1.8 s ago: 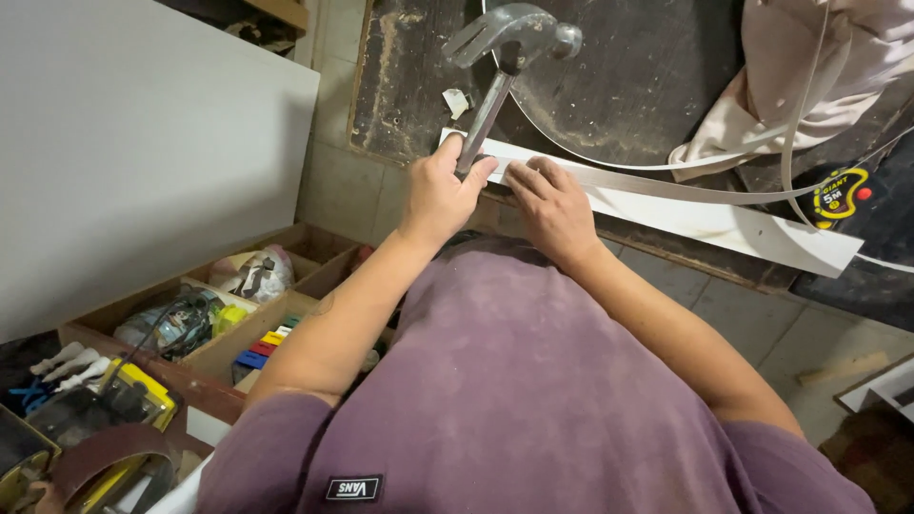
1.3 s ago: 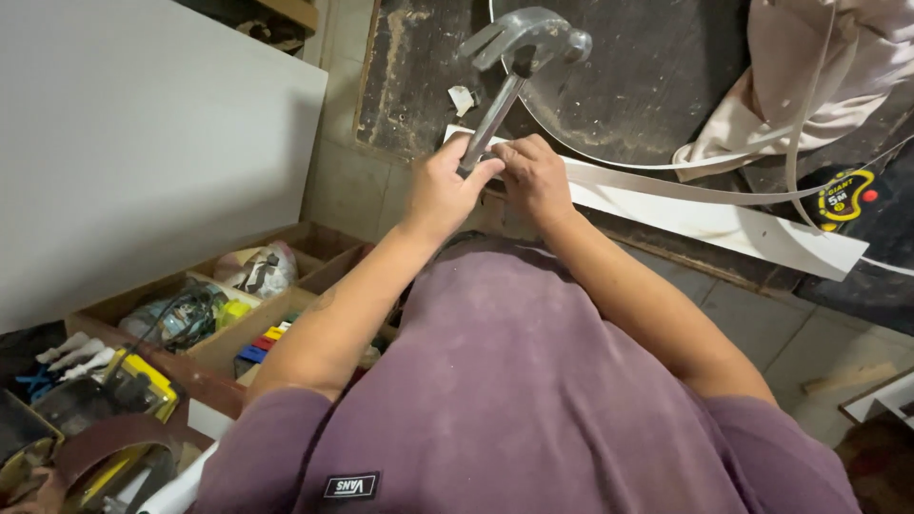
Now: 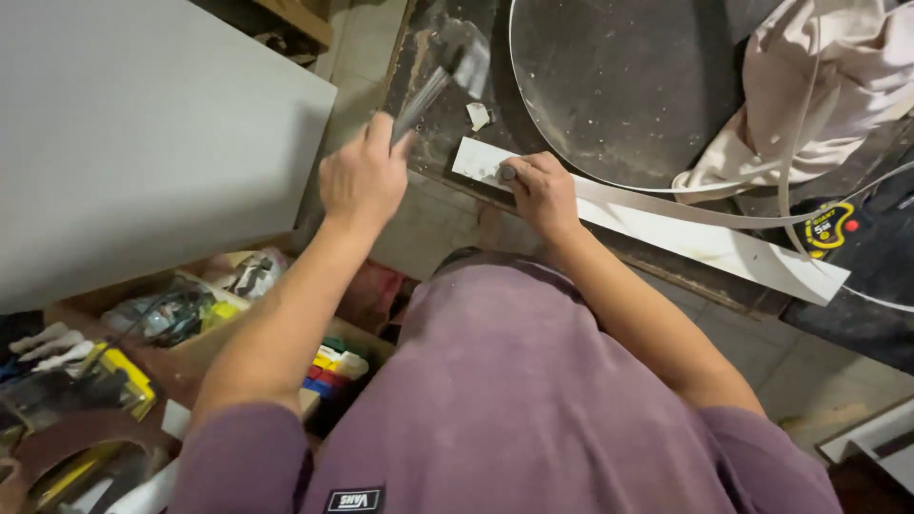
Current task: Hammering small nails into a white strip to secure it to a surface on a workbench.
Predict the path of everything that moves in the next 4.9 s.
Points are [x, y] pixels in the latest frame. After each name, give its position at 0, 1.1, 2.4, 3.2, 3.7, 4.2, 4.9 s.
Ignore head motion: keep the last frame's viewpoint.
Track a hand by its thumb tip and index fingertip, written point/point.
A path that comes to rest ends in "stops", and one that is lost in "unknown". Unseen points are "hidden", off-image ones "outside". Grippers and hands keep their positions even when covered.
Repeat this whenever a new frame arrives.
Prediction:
black metal hole punch: [508, 171] [551, 134] [548, 145] [578, 129] [585, 137] [622, 100] [667, 71]
long white edge banding strip: [643, 201] [616, 184] [621, 157] [634, 132] [643, 139] [657, 145] [589, 150]
left hand: [413, 137]/[387, 139] [472, 171]/[452, 156] [495, 165]/[498, 165] [513, 154]/[509, 149] [512, 155]/[505, 149] [478, 123]/[472, 119] [483, 153]/[482, 143]
right hand: [506, 175]/[505, 166] [535, 150]/[525, 157] [507, 164]/[525, 174] [528, 148]/[551, 159] [533, 157]/[556, 166] [591, 137]/[603, 133] [659, 86]/[642, 97]

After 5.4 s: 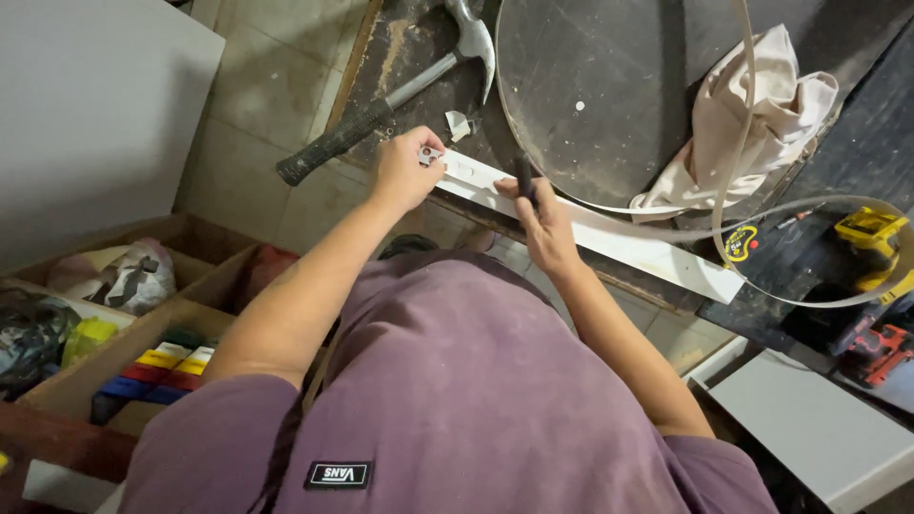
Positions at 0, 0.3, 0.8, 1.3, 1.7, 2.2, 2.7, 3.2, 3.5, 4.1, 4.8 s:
claw hammer with black grip: [401, 94] [401, 94] [401, 94] [401, 94] [401, 94] [401, 94] [401, 94] [401, 94] [401, 94] [391, 106] [345, 302]
black metal hole punch: [524, 177] [500, 190] [472, 162] [473, 182] [476, 189] [480, 187] [492, 192] [490, 191] [487, 189] [488, 186] [462, 183]
long white edge banding strip: [607, 226] [601, 246] [599, 239] [598, 234] [597, 231] [581, 219] [570, 223] [565, 223] [562, 222] [572, 224] [580, 224]
left hand: [437, 164]/[444, 153] [428, 164]/[437, 152] [472, 160]/[467, 151] [486, 189]/[482, 178] [491, 201]/[483, 192] [440, 180]/[436, 144] [361, 142]/[358, 142] [364, 136]/[358, 138] [365, 132]/[353, 130] [369, 124]/[376, 114] [389, 311]/[369, 304]
right hand: [512, 193]/[506, 189] [498, 204]/[500, 200] [489, 204]/[493, 186] [496, 191]/[487, 193] [487, 193]/[487, 181] [471, 192]/[469, 177] [473, 186]/[476, 182] [473, 183]/[475, 180] [474, 180]/[472, 179] [477, 179]/[473, 176] [466, 183]/[459, 176]

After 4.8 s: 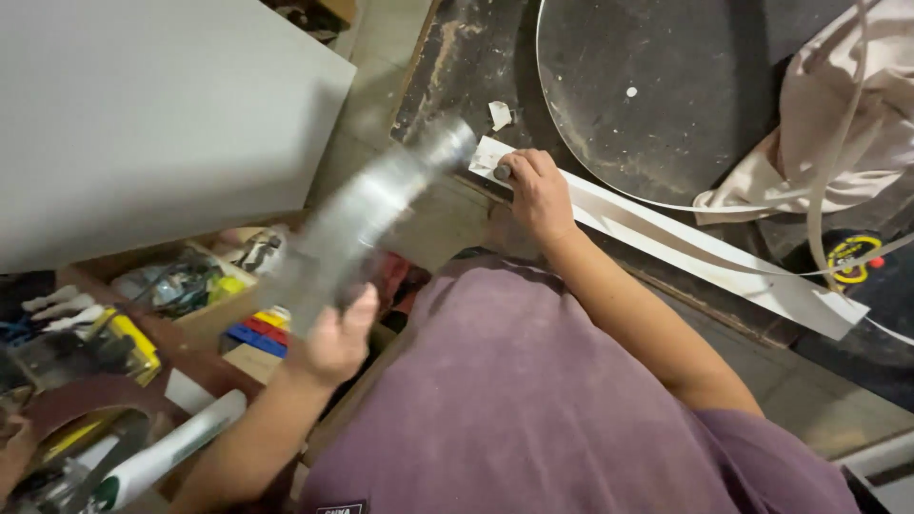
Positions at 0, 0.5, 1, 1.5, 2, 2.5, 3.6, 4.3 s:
claw hammer with black grip: [350, 250] [428, 243] [425, 110] [451, 95] [451, 95] [451, 95] [451, 95] [445, 114]
black metal hole punch: [504, 171] [505, 170] [505, 175] [509, 180] [486, 149] [505, 158] [527, 177] [530, 178]
long white edge banding strip: [628, 220] [627, 221] [624, 223] [626, 228] [644, 221] [649, 223] [643, 222] [628, 219]
left hand: [402, 273]/[390, 267] [418, 273]/[395, 256] [423, 139]/[399, 133] [472, 141]/[457, 99] [485, 141]/[478, 135] [519, 165]/[508, 154] [533, 182]/[531, 167] [440, 149]/[425, 125]
right hand: [508, 171]/[503, 165] [510, 172]/[503, 165] [507, 177]/[501, 168] [510, 179]/[504, 169] [534, 180]/[529, 185] [535, 180]/[529, 185] [510, 176]/[522, 164] [517, 177]/[520, 163]

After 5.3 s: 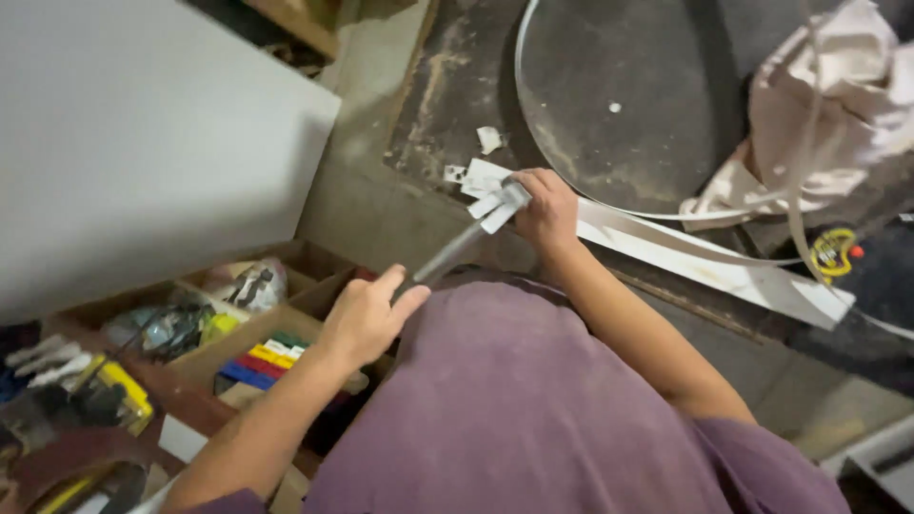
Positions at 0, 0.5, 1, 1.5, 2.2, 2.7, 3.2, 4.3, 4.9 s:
claw hammer with black grip: [441, 260] [430, 135] [433, 127] [433, 127] [433, 127] [433, 127] [436, 132] [443, 281] [411, 222]
black metal hole punch: [516, 190] [517, 190] [520, 192] [479, 165] [514, 199] [525, 202] [538, 204] [516, 202] [513, 201]
left hand: [421, 292]/[403, 274] [422, 167]/[395, 168] [516, 217]/[500, 155] [479, 154]/[471, 153] [534, 205]/[521, 195] [537, 208]/[519, 202] [423, 175]/[398, 153] [421, 321]/[403, 309] [413, 270]/[385, 261]
right hand: [520, 193]/[512, 180] [503, 193]/[509, 183] [505, 196]/[510, 182] [541, 205]/[530, 203] [540, 205]/[530, 201] [524, 203]/[521, 192] [522, 199]/[524, 191] [514, 205]/[512, 192] [518, 204]/[514, 191]

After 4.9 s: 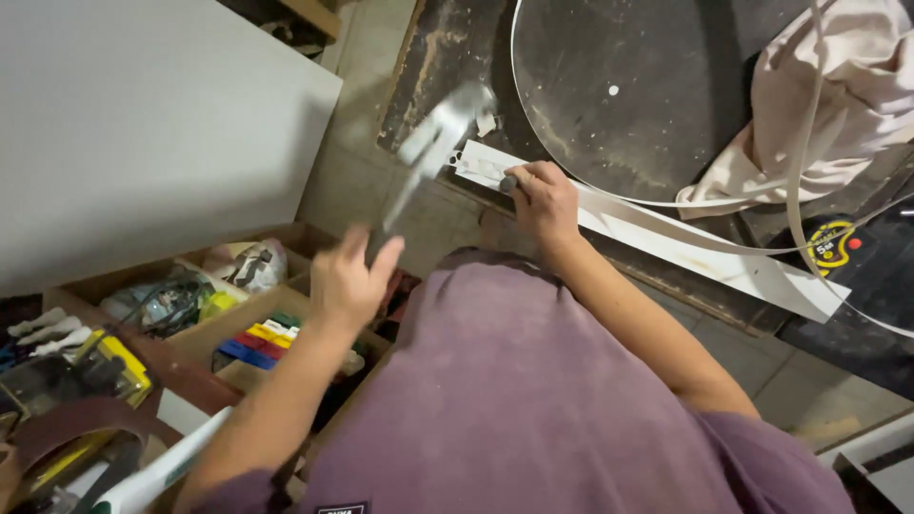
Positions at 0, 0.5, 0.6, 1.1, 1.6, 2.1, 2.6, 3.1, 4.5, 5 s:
claw hammer with black grip: [400, 200] [428, 108] [431, 111] [430, 106] [430, 106] [430, 106] [430, 106] [436, 110] [449, 261] [398, 126]
black metal hole punch: [508, 183] [517, 187] [521, 188] [502, 169] [517, 167] [548, 194] [539, 191] [545, 191] [537, 184] [535, 194]
long white edge banding strip: [633, 216] [632, 220] [634, 216] [642, 213] [651, 220] [654, 223] [649, 212] [624, 204] [657, 217] [648, 217]
left hand: [402, 250]/[375, 241] [424, 145]/[394, 137] [431, 147]/[401, 129] [508, 167]/[505, 159] [525, 170]/[517, 161] [551, 191]/[541, 186] [491, 157]/[494, 124] [427, 150]/[407, 125] [431, 299]/[412, 282] [397, 161]/[371, 156]
right hand: [513, 186]/[509, 172] [516, 186]/[509, 174] [515, 185]/[511, 175] [542, 190]/[536, 190] [551, 192]/[540, 188] [543, 199]/[548, 185] [535, 186]/[534, 175] [530, 184]/[535, 176] [535, 190]/[535, 180] [537, 196]/[533, 180]

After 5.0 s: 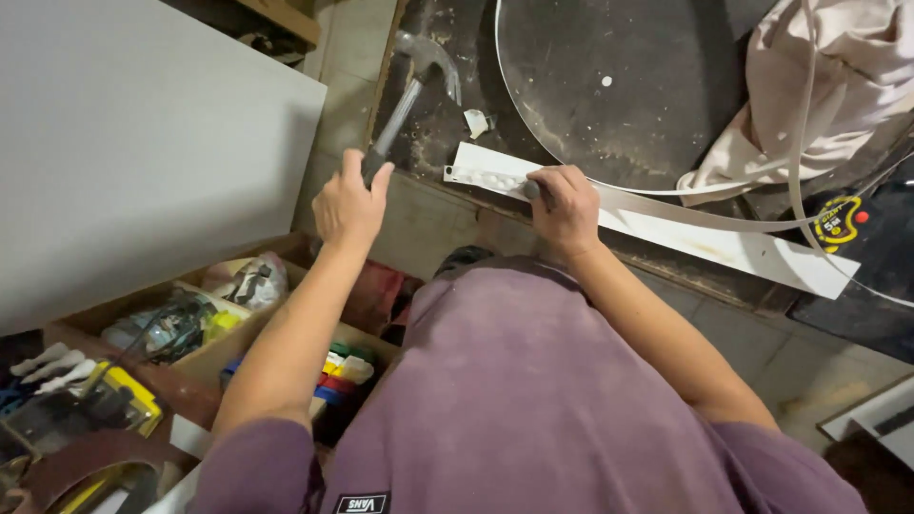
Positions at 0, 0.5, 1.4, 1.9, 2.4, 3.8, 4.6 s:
claw hammer with black grip: [388, 133] [408, 113] [408, 113] [408, 113] [408, 113] [401, 127] [415, 230]
black metal hole punch: [533, 190] [539, 191] [476, 157] [492, 160] [505, 170] stops
long white edge banding strip: [650, 206] [639, 213] [636, 199] [638, 199] [638, 199] [632, 201] [628, 197]
left hand: [390, 168]/[363, 165] [447, 149]/[431, 118] [486, 155]/[477, 146] [507, 167]/[500, 156] [519, 175]/[512, 168] [393, 167]/[393, 176] [400, 265]/[383, 247]
right hand: [535, 191]/[530, 177] [526, 190]/[532, 178] [525, 205]/[519, 181] [523, 207]/[517, 180] [524, 207]/[517, 180] [514, 176]/[506, 161] [516, 172]/[510, 162]

